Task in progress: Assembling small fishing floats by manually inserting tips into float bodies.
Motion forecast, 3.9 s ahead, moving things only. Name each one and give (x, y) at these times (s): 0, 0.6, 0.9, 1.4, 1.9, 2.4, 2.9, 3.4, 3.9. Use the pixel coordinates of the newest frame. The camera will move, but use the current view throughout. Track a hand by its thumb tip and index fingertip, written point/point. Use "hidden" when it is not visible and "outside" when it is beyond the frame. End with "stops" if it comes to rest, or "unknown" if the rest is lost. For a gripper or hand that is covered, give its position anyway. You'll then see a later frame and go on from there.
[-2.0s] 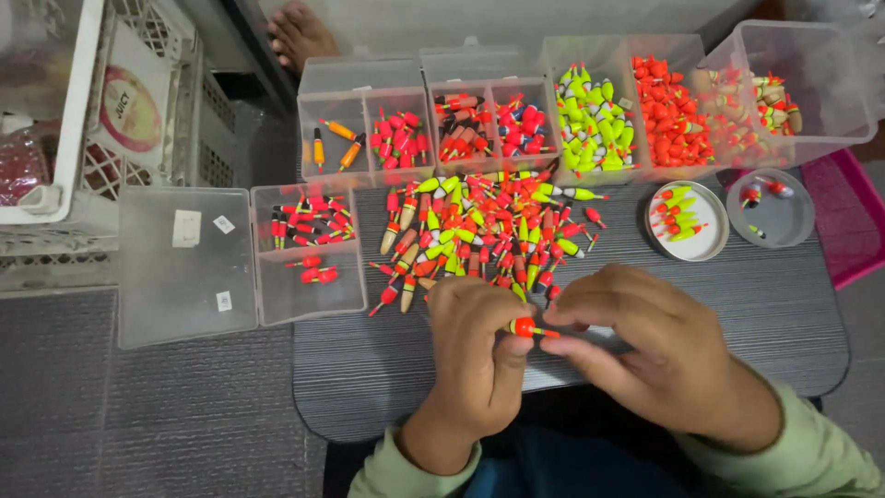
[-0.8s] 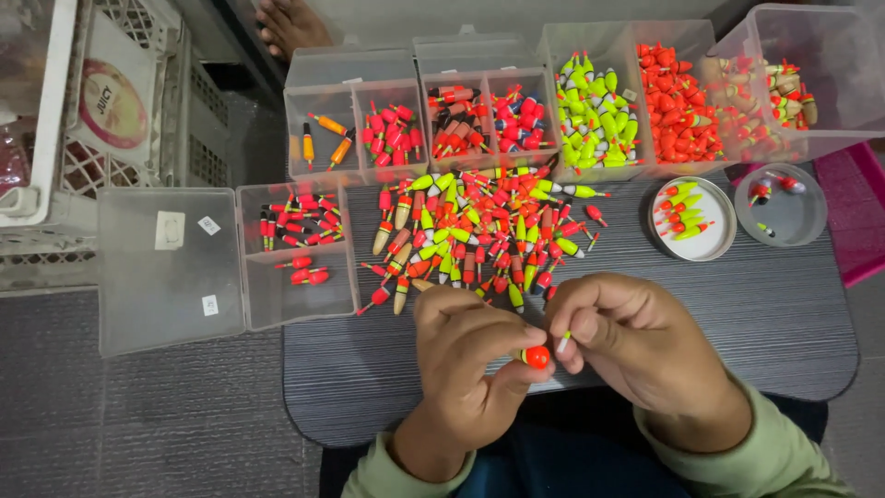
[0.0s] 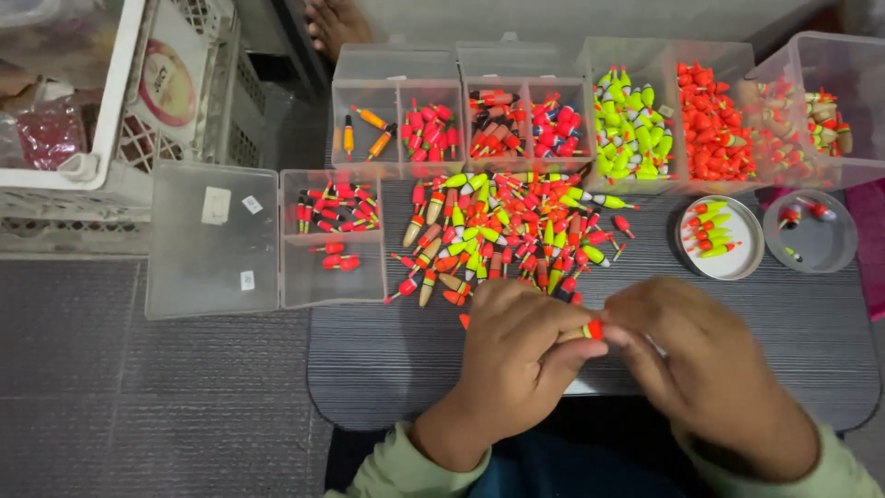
tan float with orange cap: (586, 331) (556, 295) (555, 293) (554, 294) (556, 294) hidden hidden hidden hidden
small white float tip: hidden hidden hidden hidden hidden hidden hidden (589, 310) (701, 279)
left hand: (605, 344)/(596, 330) (566, 309)/(561, 293) (555, 309)/(554, 286) (559, 310)/(556, 290) (564, 310)/(559, 284) (564, 306)/(538, 250) (564, 307)/(546, 251) (577, 320)/(573, 301) (560, 327)/(567, 317)
right hand: (611, 343)/(613, 322) (580, 298)/(573, 296) (579, 300)/(568, 301) (577, 299)/(573, 299) (582, 301)/(579, 301) (834, 154)/(831, 145) (725, 148)/(732, 135) (580, 326)/(563, 307) (724, 278)/(723, 265)

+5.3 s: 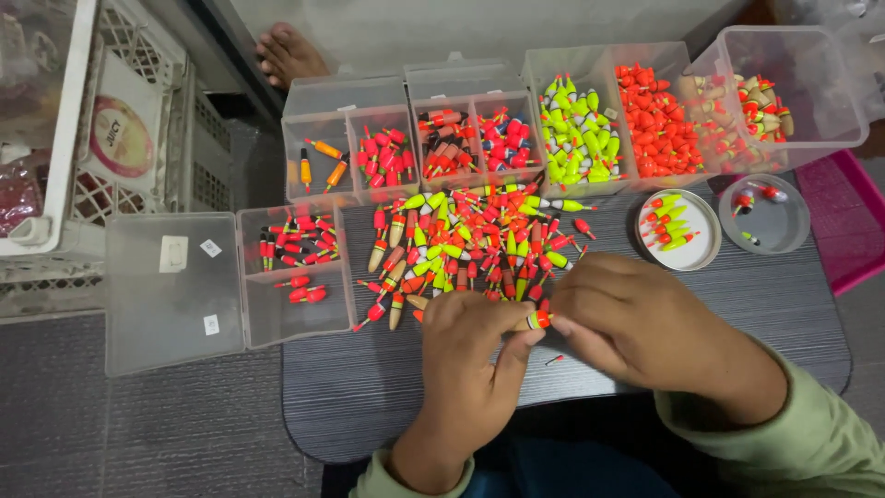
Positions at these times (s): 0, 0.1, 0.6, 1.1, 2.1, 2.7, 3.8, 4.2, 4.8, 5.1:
tan float with orange cap and striped band: (535, 321) (532, 319) (527, 305) (521, 304) hidden hidden hidden hidden hidden hidden
orange-capped float body: hidden hidden hidden hidden hidden hidden (492, 340) (536, 321) (521, 359) (518, 355)
small white and yellow float tip: hidden hidden hidden hidden hidden hidden hidden (475, 373) (480, 370) (496, 372)
left hand: (537, 337)/(531, 311) (541, 335)/(537, 310) (522, 319)/(520, 310) (523, 323)/(514, 294) (291, 430)/(268, 418) (315, 400)/(290, 397) (481, 351)/(477, 342) (479, 375)/(484, 366) (477, 366)/(494, 363) (491, 368)/(500, 361)
right hand: (561, 324)/(553, 309) (557, 326)/(555, 319) (549, 310)/(549, 308) (550, 305)/(546, 303) (823, 124)/(833, 94) (402, 284)/(392, 270) (499, 337)/(491, 320) (529, 330)/(527, 307) (515, 366)/(511, 344) (519, 357)/(506, 342)

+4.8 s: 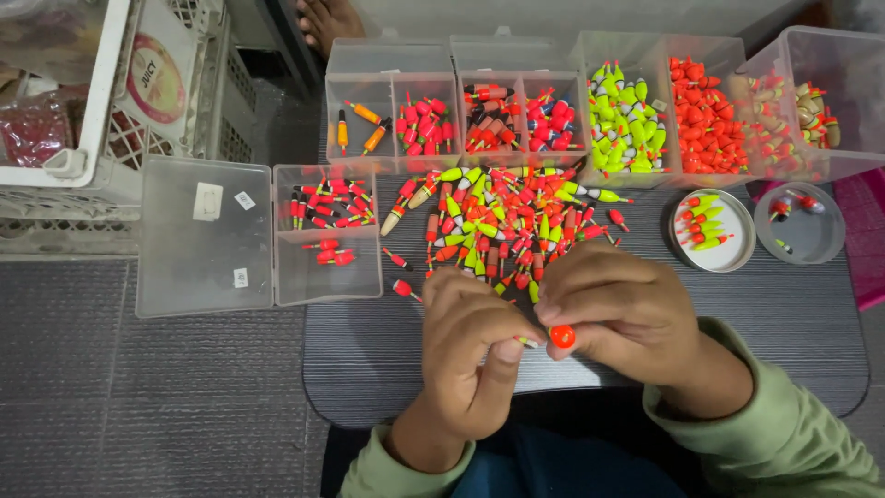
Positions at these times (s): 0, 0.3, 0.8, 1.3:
orange-capped float body: (563, 336) (559, 333) (553, 320) (558, 309)
small white and yellow float tip: (527, 342) (540, 346) (536, 324) (545, 311)
left hand: (526, 337)/(540, 337) (536, 341)/(543, 335) (533, 326)/(526, 323) (542, 321)/(540, 317)
right hand: (555, 343)/(555, 321) (560, 334)/(549, 318) (561, 313)/(548, 301) (580, 315)/(554, 286)

